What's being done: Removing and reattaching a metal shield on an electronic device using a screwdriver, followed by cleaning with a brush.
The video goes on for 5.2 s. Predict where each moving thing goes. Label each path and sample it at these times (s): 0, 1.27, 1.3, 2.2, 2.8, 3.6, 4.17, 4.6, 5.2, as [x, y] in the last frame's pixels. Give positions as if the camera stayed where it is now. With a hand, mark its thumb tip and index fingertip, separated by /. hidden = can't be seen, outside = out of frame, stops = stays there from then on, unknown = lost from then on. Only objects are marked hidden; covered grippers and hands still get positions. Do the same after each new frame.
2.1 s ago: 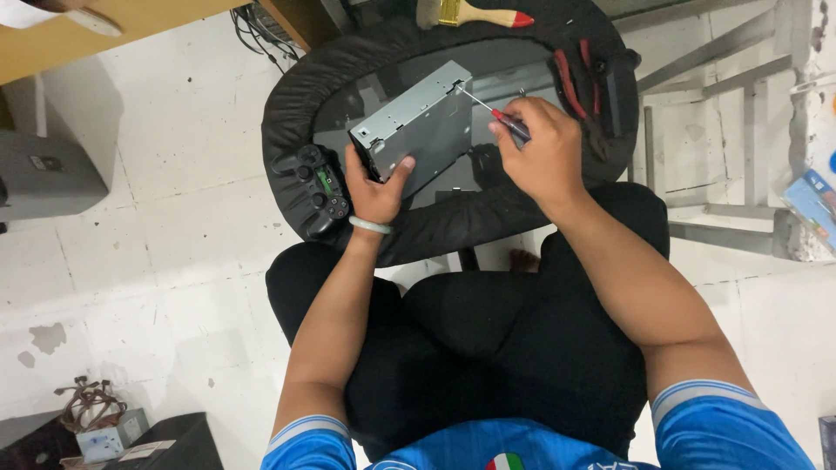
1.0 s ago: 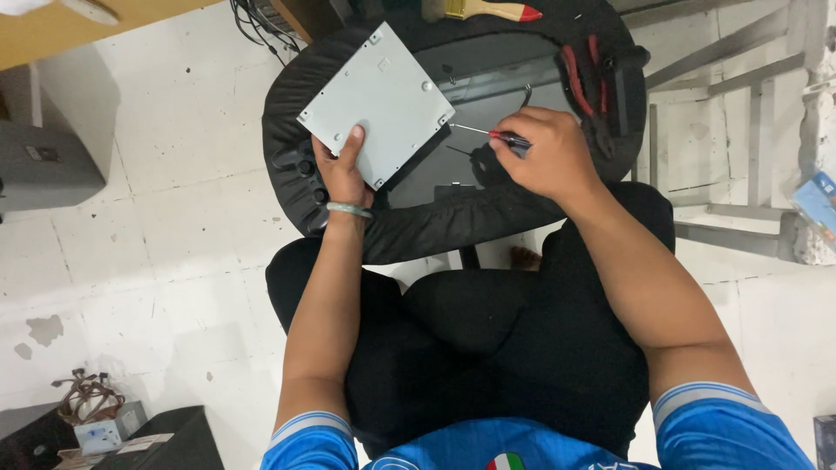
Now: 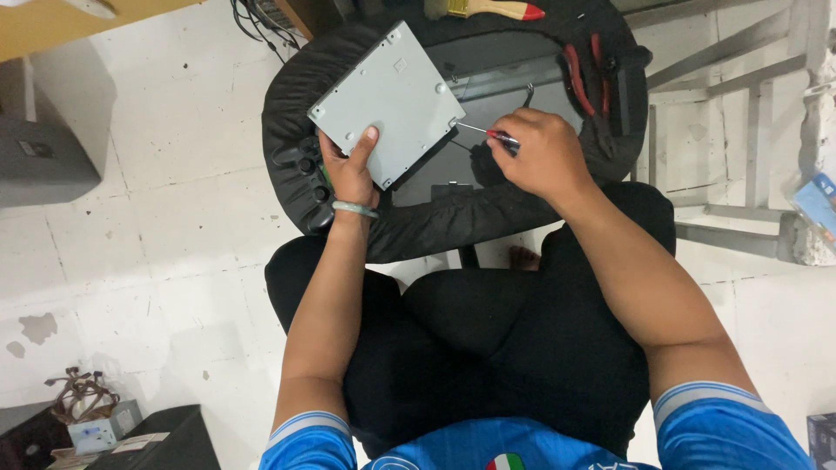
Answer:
silver metal optical drive: [387, 106] [397, 106] [398, 106] [403, 109] [413, 112] [416, 110] [418, 106] [406, 105] [404, 102]
screwdriver with red and purple handle: [491, 133] [484, 141] [485, 141] [483, 149] [474, 158] [477, 156] [481, 154] [479, 149] [474, 147]
left hand: [374, 124]/[338, 111] [397, 133]/[352, 115] [399, 133]/[354, 117] [405, 137]/[366, 120] [416, 141]/[375, 118] [418, 143]/[378, 115] [418, 142]/[380, 115] [409, 136]/[366, 108] [411, 135]/[360, 104]
right hand: [492, 139]/[493, 135] [486, 141]/[495, 151] [486, 140]/[495, 151] [477, 158]/[490, 151] [467, 154]/[477, 161] [470, 148]/[479, 154] [477, 144]/[470, 160] [475, 153]/[484, 151] [473, 155]/[484, 151]

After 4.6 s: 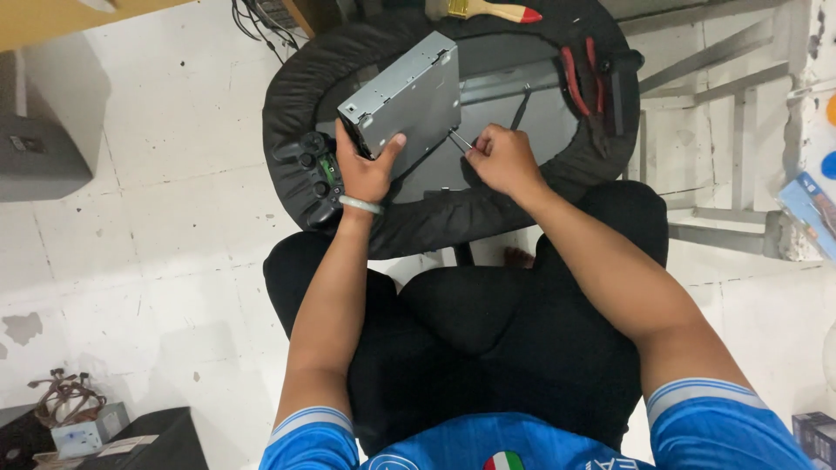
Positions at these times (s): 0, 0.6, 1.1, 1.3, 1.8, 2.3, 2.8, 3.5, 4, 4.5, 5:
left hand: [407, 134]/[364, 105] [408, 133]/[359, 101] [408, 133]/[360, 105] [407, 128]/[350, 102] [407, 137]/[364, 105] [402, 138]/[365, 112] [407, 148]/[374, 117] [402, 152]/[382, 133] [407, 159]/[391, 137] [402, 157]/[386, 133] [386, 130]/[354, 110]

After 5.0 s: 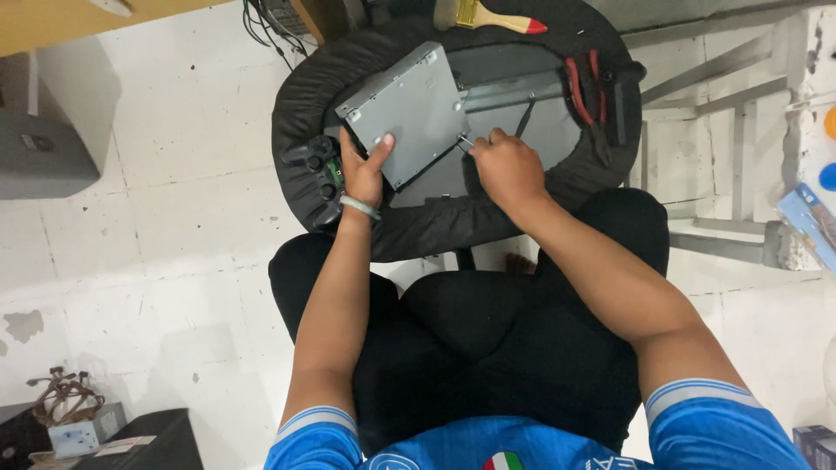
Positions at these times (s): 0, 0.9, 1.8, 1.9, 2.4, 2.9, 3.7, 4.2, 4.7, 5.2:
screwdriver with red and purple handle: [475, 146] [484, 149] [479, 151] [479, 152] [485, 154] [473, 164] [474, 161] [477, 153] [472, 159] [469, 157]
left hand: [395, 133]/[363, 113] [380, 114]/[340, 113] [394, 124]/[366, 111] [398, 128]/[367, 112] [404, 131]/[366, 106] [409, 131]/[369, 106] [408, 130]/[370, 105] [411, 131]/[373, 106] [420, 135]/[375, 104] [418, 134]/[373, 104]
right hand: [476, 154]/[486, 156] [485, 158]/[489, 155] [491, 161]/[492, 165] [488, 160]/[491, 166] [483, 146]/[483, 160] [481, 162]/[491, 167] [485, 161]/[492, 168] [471, 150]/[479, 160] [486, 164]/[487, 170] [469, 148]/[464, 158]

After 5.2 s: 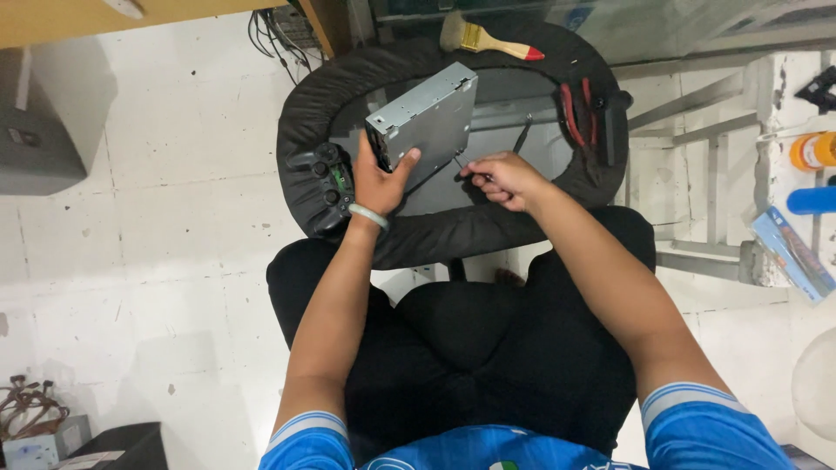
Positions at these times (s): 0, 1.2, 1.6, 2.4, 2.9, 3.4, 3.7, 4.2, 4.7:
silver metal optical drive: [425, 124] [420, 167] [420, 160] [461, 166] [474, 175] [473, 178] [475, 177] [479, 165] [479, 156]
screwdriver with red and purple handle: [469, 172] [469, 109] [477, 93] [526, 133] [480, 168] [481, 166] [495, 150] [489, 176] [489, 210]
left hand: [423, 147]/[380, 117] [397, 156]/[389, 146] [393, 156]/[384, 141] [428, 179]/[422, 142] [442, 191]/[437, 152] [444, 191]/[436, 154] [452, 199]/[446, 164] [448, 198]/[440, 165] [446, 209]/[431, 170]
right hand: [470, 164]/[463, 173] [458, 111]/[460, 105] [477, 98]/[477, 103] [488, 133]/[490, 122] [446, 152]/[446, 150] [442, 150]/[447, 151] [447, 161]/[466, 154] [447, 166]/[454, 167] [446, 185]/[449, 188]

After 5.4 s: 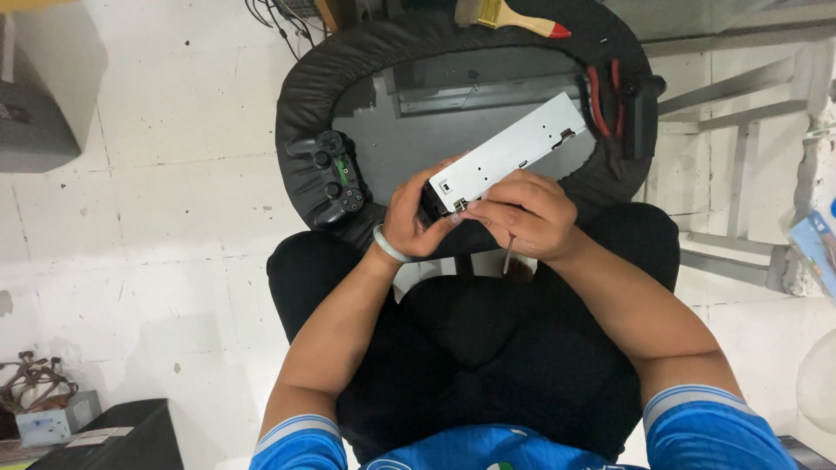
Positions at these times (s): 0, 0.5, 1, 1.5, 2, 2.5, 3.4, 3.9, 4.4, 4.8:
silver metal optical drive: [503, 157] [503, 153] [503, 152] [498, 177] [479, 167] [481, 167] [497, 188] stops
screwdriver with red and purple handle: [511, 238] [511, 225] [514, 196] [515, 153] [526, 116] [556, 75] [503, 135] [497, 142] stops
left hand: [468, 216]/[450, 166] [467, 214]/[452, 164] [463, 209]/[448, 166] [468, 191]/[457, 160] [443, 162]/[438, 146] [441, 160]/[437, 145] [471, 170]/[465, 164] stops
right hand: [465, 200]/[470, 208] [469, 191]/[469, 200] [467, 176]/[486, 179] [463, 165]/[491, 148] [523, 130]/[530, 87] [532, 149]/[550, 64] [506, 133]/[506, 122] [498, 135]/[499, 135] [494, 135]/[494, 136] [492, 133]/[499, 130]

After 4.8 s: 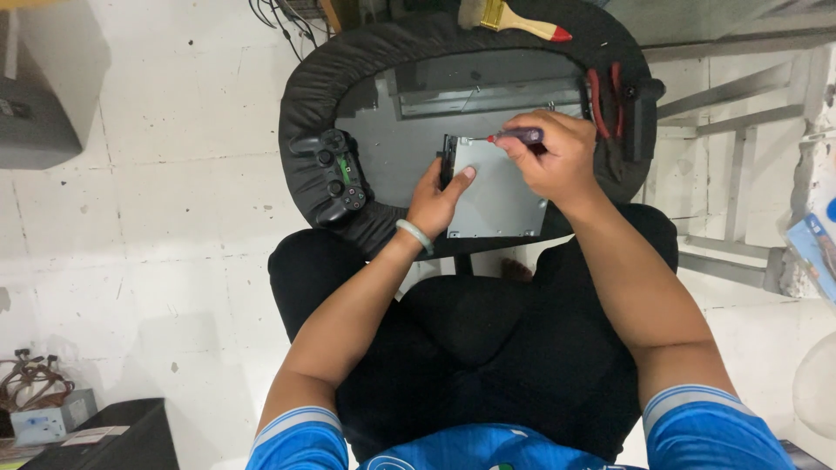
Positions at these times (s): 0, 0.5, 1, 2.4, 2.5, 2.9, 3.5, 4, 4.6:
silver metal optical drive: [496, 187] [487, 180] [448, 119] [438, 97] [443, 98] [449, 101] [449, 101] [451, 99] [457, 98]
screwdriver with red and purple handle: [496, 138] [499, 154] [495, 174] [483, 178] [484, 178] [483, 187] [486, 177] stops
left hand: [477, 167]/[467, 166] [471, 169]/[458, 164] [443, 170]/[408, 151] [429, 155]/[400, 129] [431, 157]/[404, 131] [437, 157]/[409, 129] [441, 157]/[412, 130] [441, 153]/[412, 125] [446, 152]/[415, 123]
right hand: [496, 131]/[503, 128] [505, 160]/[513, 153] [492, 187]/[503, 177] [472, 187]/[482, 174] [475, 179]/[478, 165] [482, 170]/[482, 185] [478, 177]/[477, 178] [476, 192]/[484, 182] [480, 168]/[475, 181]

